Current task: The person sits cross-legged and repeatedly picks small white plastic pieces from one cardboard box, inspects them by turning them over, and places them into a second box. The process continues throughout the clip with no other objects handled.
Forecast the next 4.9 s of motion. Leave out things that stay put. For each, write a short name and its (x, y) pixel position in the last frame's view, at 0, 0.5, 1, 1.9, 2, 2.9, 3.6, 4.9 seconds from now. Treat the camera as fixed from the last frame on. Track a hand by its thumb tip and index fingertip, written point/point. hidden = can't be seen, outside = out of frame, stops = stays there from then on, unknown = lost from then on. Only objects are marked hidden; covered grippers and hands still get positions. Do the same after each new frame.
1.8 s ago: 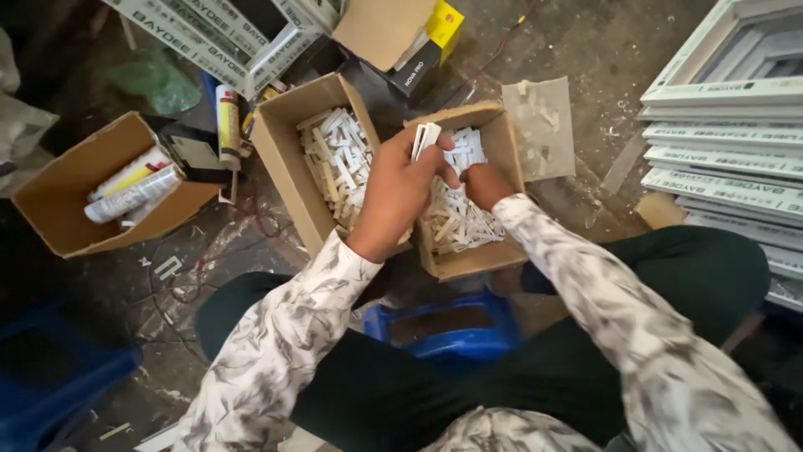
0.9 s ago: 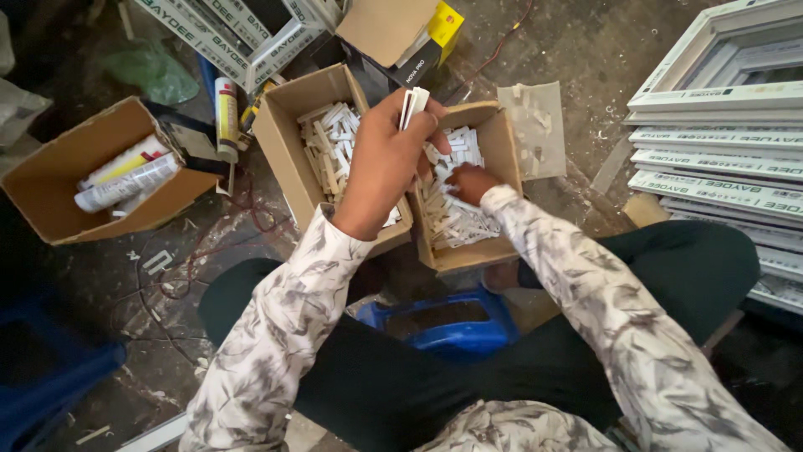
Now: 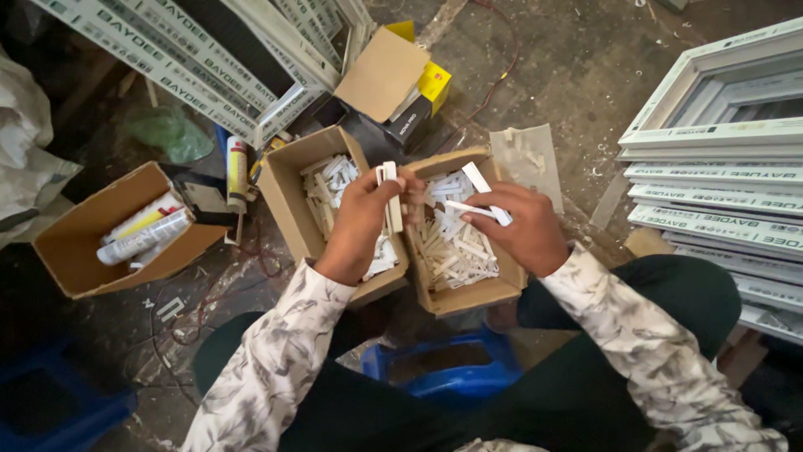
small bunch of white plastic strips: (390, 196) (430, 215) (414, 205) (427, 223) (425, 223) (427, 232) (439, 241) (435, 235)
thin white plastic strip: (470, 208) (473, 228) (456, 214) (452, 215) (451, 215) (441, 232) (446, 224) (441, 210)
flat white plastic strip: (484, 191) (486, 208) (489, 195) (487, 210) (486, 210) (462, 227) (466, 221) (465, 198)
left hand: (398, 181)/(415, 180) (456, 223)/(459, 219) (441, 210)/(440, 210) (429, 199)/(437, 199) (427, 197)/(434, 199) (427, 202)/(435, 199) (430, 200)/(448, 212) (428, 195)/(446, 199)
right hand: (463, 221)/(468, 204) (468, 242)/(471, 214) (481, 224)/(474, 216) (466, 231)/(469, 217) (465, 232)/(468, 218) (450, 254)/(453, 241) (451, 242)/(454, 229) (463, 218)/(449, 220)

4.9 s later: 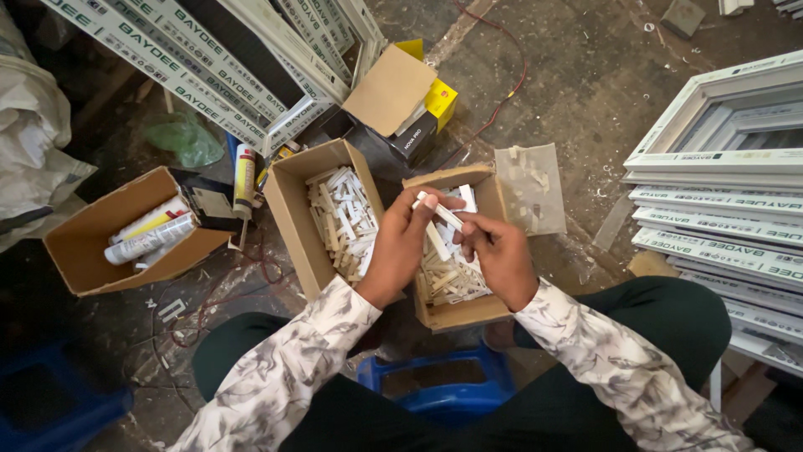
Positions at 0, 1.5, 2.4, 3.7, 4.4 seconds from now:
small bunch of white plastic strips: (435, 239) hidden hidden (427, 269) hidden
white plastic clip piece: hidden hidden hidden (454, 229) (473, 231)
left hand: (430, 198)/(448, 203) (394, 214)/(368, 184) (405, 214)/(383, 186) (446, 215)/(458, 232) (468, 232)/(459, 220)
right hand: (464, 223)/(451, 224) (466, 227)/(466, 227) (460, 258)/(475, 253) (460, 234)/(460, 223) (459, 242)/(464, 232)

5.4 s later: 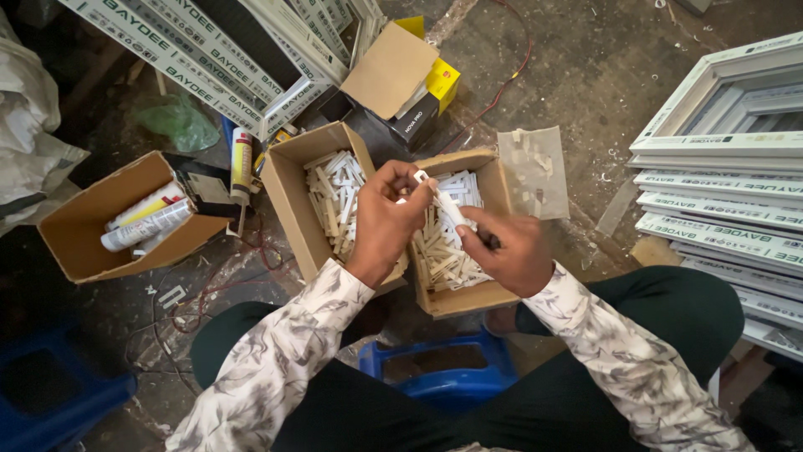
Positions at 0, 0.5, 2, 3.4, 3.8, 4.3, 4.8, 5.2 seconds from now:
left hand: (433, 181)/(425, 184) (436, 185)/(432, 192) (431, 181)/(431, 195) (432, 179)/(428, 186) (418, 173)/(420, 178) (425, 179)/(441, 185) (425, 176)/(436, 183) (420, 174)/(422, 198)
right hand: (461, 227)/(461, 210) (460, 224)/(459, 202) (463, 223)/(456, 201) (464, 223)/(461, 194) (479, 207)/(458, 194) (480, 210)/(461, 195) (476, 209)/(458, 194) (459, 222)/(462, 191)

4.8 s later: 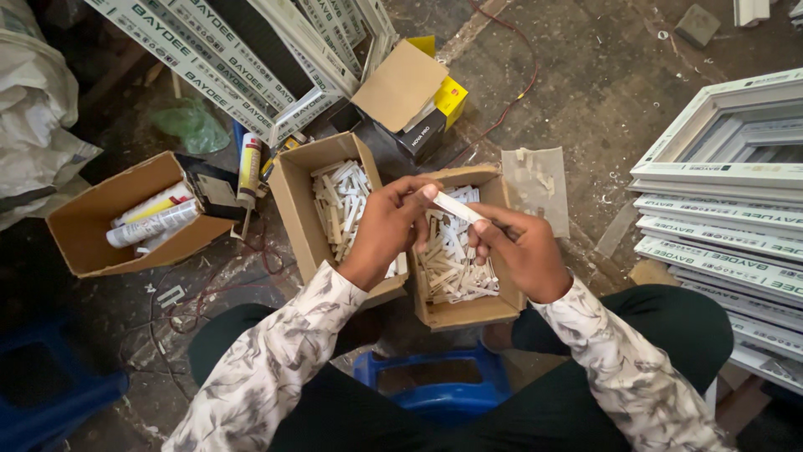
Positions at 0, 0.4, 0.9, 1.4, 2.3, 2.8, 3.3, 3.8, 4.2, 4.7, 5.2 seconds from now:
small bunch of white plastic strips: hidden hidden hidden (305, 250) (296, 246) (291, 243) (282, 241) (337, 177) (330, 224) (348, 229) (340, 235)
left hand: (430, 190)/(441, 197) (426, 188)/(427, 211) (448, 214)/(449, 208) (373, 230)/(370, 223) (413, 222)/(411, 214) (366, 218)/(354, 220) (381, 208)/(348, 204) (349, 187)/(333, 133) (337, 172)/(321, 143) (365, 183)/(361, 159) (355, 189)/(356, 167)
right hand: (479, 224)/(461, 209) (461, 236)/(465, 206) (468, 236)/(466, 217) (493, 215)/(500, 196) (465, 242)/(462, 234) (482, 230)/(474, 226) (488, 218)/(484, 212) (469, 228)/(469, 218) (415, 215)/(407, 209) (406, 220)/(405, 226) (407, 217)/(407, 228)

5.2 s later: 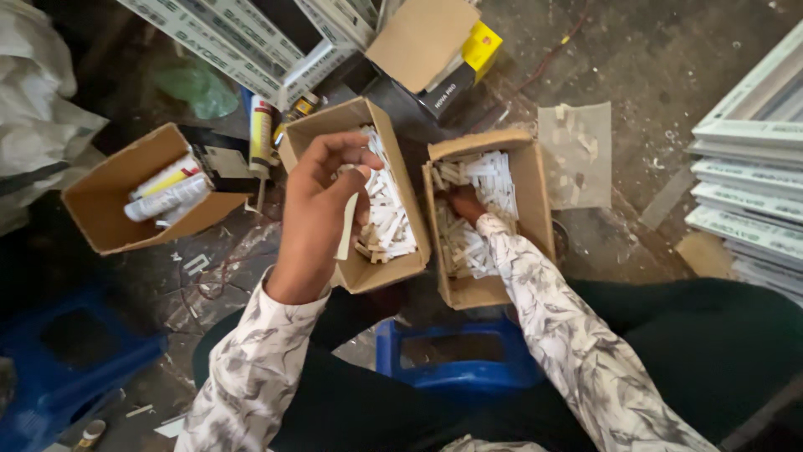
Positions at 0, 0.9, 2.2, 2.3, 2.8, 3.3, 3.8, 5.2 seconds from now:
small bunch of white plastic strips: (346, 226) hidden hidden hidden (394, 215) (455, 219) (475, 232) hidden
narrow white plastic piece: hidden hidden hidden hidden (486, 231) (491, 233) (483, 236) (471, 251)
left hand: (362, 173)/(362, 145) (369, 185)/(368, 153) (391, 190)/(390, 159) (394, 189)/(392, 158) (401, 204)/(399, 170) (457, 208)/(473, 183) (471, 205)/(494, 200) (465, 222)/(475, 233)
right hand: (426, 186)/(426, 196) (470, 177)/(513, 149) (493, 252)/(475, 221) (495, 268)/(484, 236) (493, 245)/(495, 200) (496, 242)/(498, 204) (485, 252)/(489, 216) (471, 269)/(473, 247)

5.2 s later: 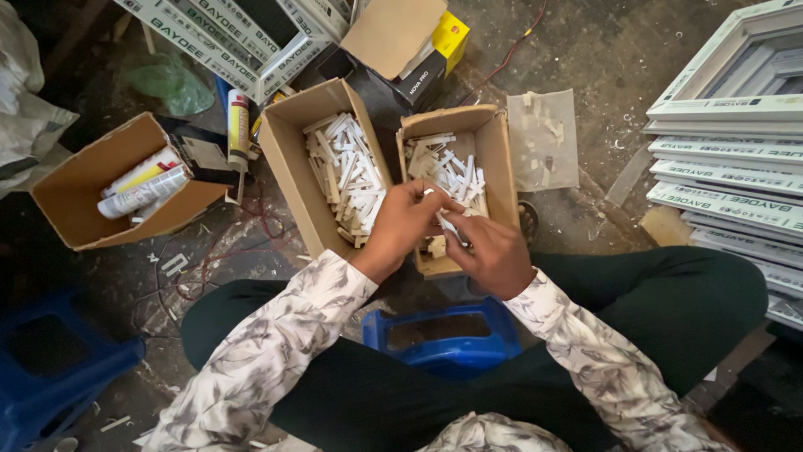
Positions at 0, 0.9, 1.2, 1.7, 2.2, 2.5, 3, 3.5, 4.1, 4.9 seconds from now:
narrow white plastic piece: (447, 221) (447, 194) (457, 191) (451, 182) hidden hidden hidden hidden hidden hidden
handful of white plastic pieces: hidden hidden hidden hidden hidden hidden hidden (458, 188) (467, 220) (470, 230)
left hand: (440, 195)/(450, 205) (433, 158)/(453, 165) (450, 166)/(465, 171) (442, 160)/(462, 171) (377, 180)/(357, 169) (369, 207)/(348, 194) (370, 208)/(344, 186) (375, 199)/(356, 188) (475, 232)/(472, 219) (464, 208)/(479, 214)
right hand: (447, 236)/(448, 214) (466, 205)/(444, 210) (464, 207)/(452, 215) (503, 199)/(486, 195) (483, 193)/(490, 184) (454, 169)/(455, 159) (425, 170)/(447, 161) (439, 179)/(451, 179) (474, 211)/(459, 215) (474, 232)/(471, 223)

